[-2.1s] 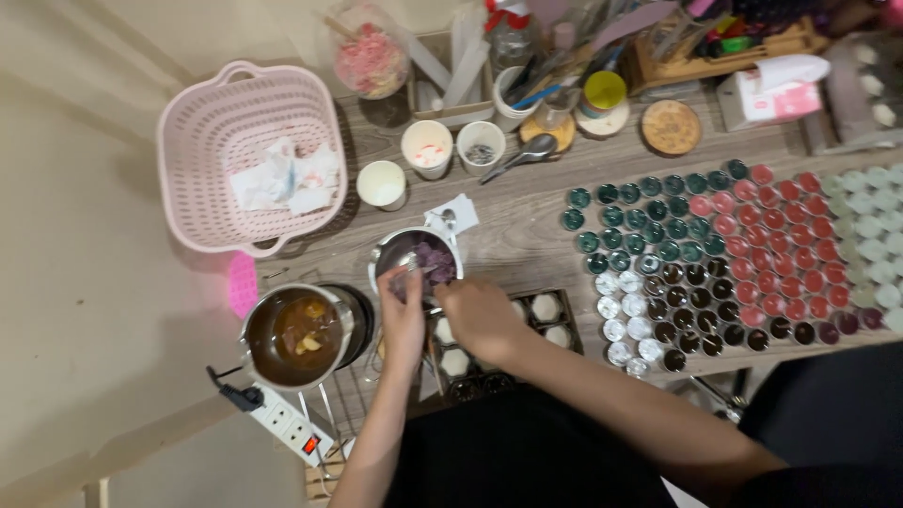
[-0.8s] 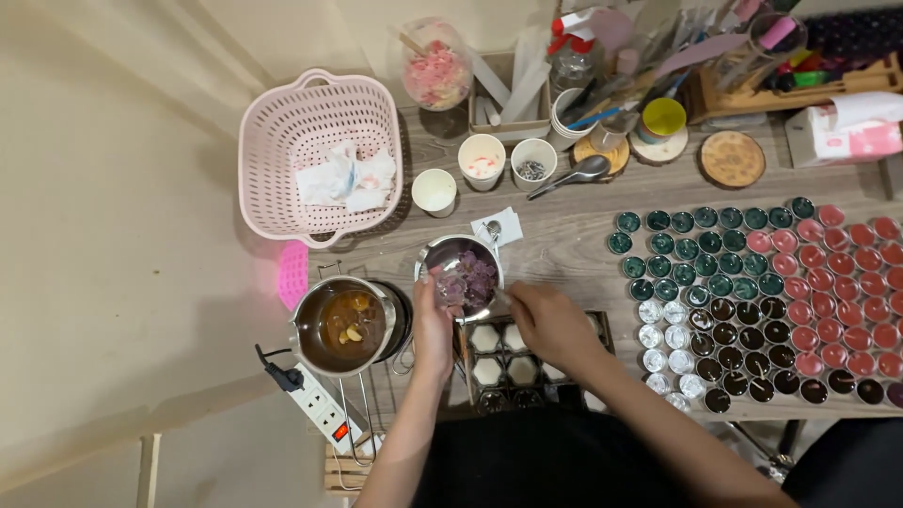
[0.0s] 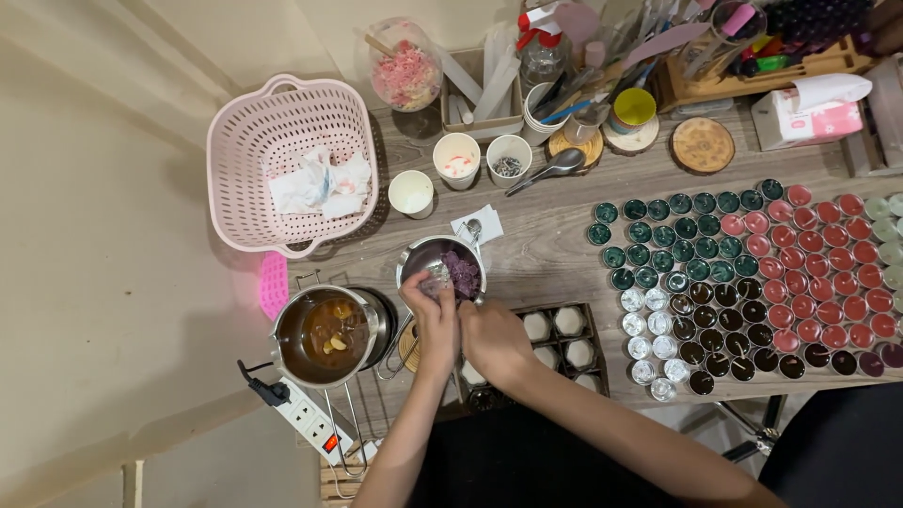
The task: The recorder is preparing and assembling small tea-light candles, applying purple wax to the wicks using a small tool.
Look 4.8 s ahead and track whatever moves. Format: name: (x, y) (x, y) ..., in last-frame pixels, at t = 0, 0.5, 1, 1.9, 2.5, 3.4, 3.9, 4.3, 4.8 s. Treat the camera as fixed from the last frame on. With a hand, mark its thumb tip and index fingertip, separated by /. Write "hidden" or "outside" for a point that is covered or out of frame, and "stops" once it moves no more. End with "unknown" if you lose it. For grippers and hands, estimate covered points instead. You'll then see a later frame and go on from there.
small clear glass jar: (435, 281) (415, 286) (430, 289) (419, 291) (440, 292) (433, 298) (438, 293) (433, 290) (397, 282)
small thin metal spoon: (455, 298) (458, 295) (483, 294) (472, 295) (464, 296) (486, 270) (447, 316) (452, 305) (458, 294)
left hand: (444, 284)/(426, 274) (412, 277)/(410, 272) (402, 279)/(425, 273) (395, 284)/(407, 281) (417, 282)/(440, 283) (410, 285)/(429, 272) (404, 281)/(413, 274) (412, 282)/(416, 270) (406, 279)/(390, 276)
right hand: (468, 323)/(471, 319) (480, 304)/(489, 307) (502, 309)/(503, 305) (488, 305)/(493, 301) (486, 309)/(483, 308) (510, 290)/(511, 282) (456, 322)/(464, 328) (466, 334)/(466, 330) (484, 321)/(482, 313)

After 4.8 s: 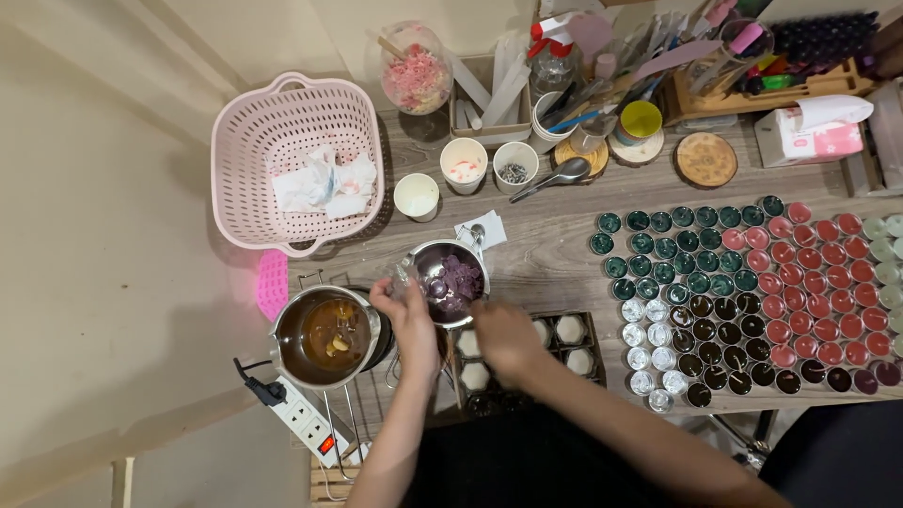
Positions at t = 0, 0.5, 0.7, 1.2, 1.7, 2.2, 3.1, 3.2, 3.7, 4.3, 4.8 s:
small clear glass jar: (399, 284) (420, 285) (436, 286) (414, 292) (423, 305) (431, 292) (431, 295) (443, 300) (436, 304) (425, 350) (423, 375)
small thin metal spoon: (460, 298) (486, 302) (484, 303) (480, 306) (476, 309) (483, 306) (493, 301) (487, 310) (491, 303) (496, 297) (503, 304)
left hand: (409, 282)/(392, 277) (390, 280)/(418, 265) (405, 278)/(431, 268) (391, 288)/(405, 278) (401, 299)/(423, 288) (406, 286)/(425, 277) (405, 287)/(433, 278) (414, 288)/(441, 283) (410, 294)/(433, 293) (395, 338)/(430, 337) (391, 363)/(429, 353)
right hand: (485, 326)/(483, 318) (502, 317)/(501, 310) (474, 321)/(482, 321) (483, 312)/(488, 317) (490, 318)/(497, 319) (457, 328)/(466, 336) (514, 320)/(515, 314) (505, 321)/(505, 315) (500, 305)/(499, 304) (512, 303)/(518, 300) (518, 308)/(522, 300)

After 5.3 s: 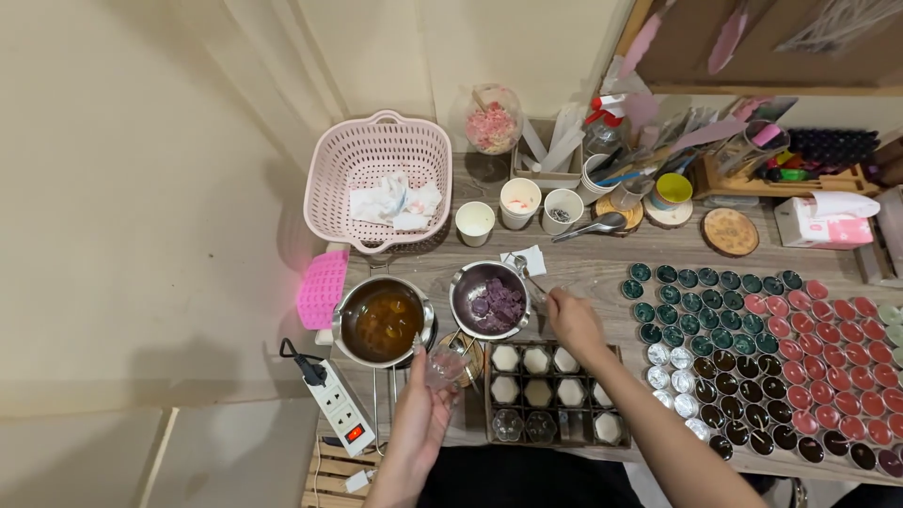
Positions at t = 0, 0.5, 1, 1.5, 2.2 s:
small clear glass jar: (444, 367) (440, 358) (453, 357) (276, 359) (410, 319)
small thin metal spoon: (533, 279) (525, 310) (526, 301) (497, 304) (498, 297)
left hand: (418, 348)/(454, 350) (410, 343)/(448, 344) (423, 334)/(460, 344) (237, 357)/(281, 340) (384, 286)/(426, 287)
right hand: (549, 297)/(550, 298) (536, 326)/(541, 325) (549, 324)/(549, 302) (498, 327)/(505, 311) (500, 357)/(513, 304)

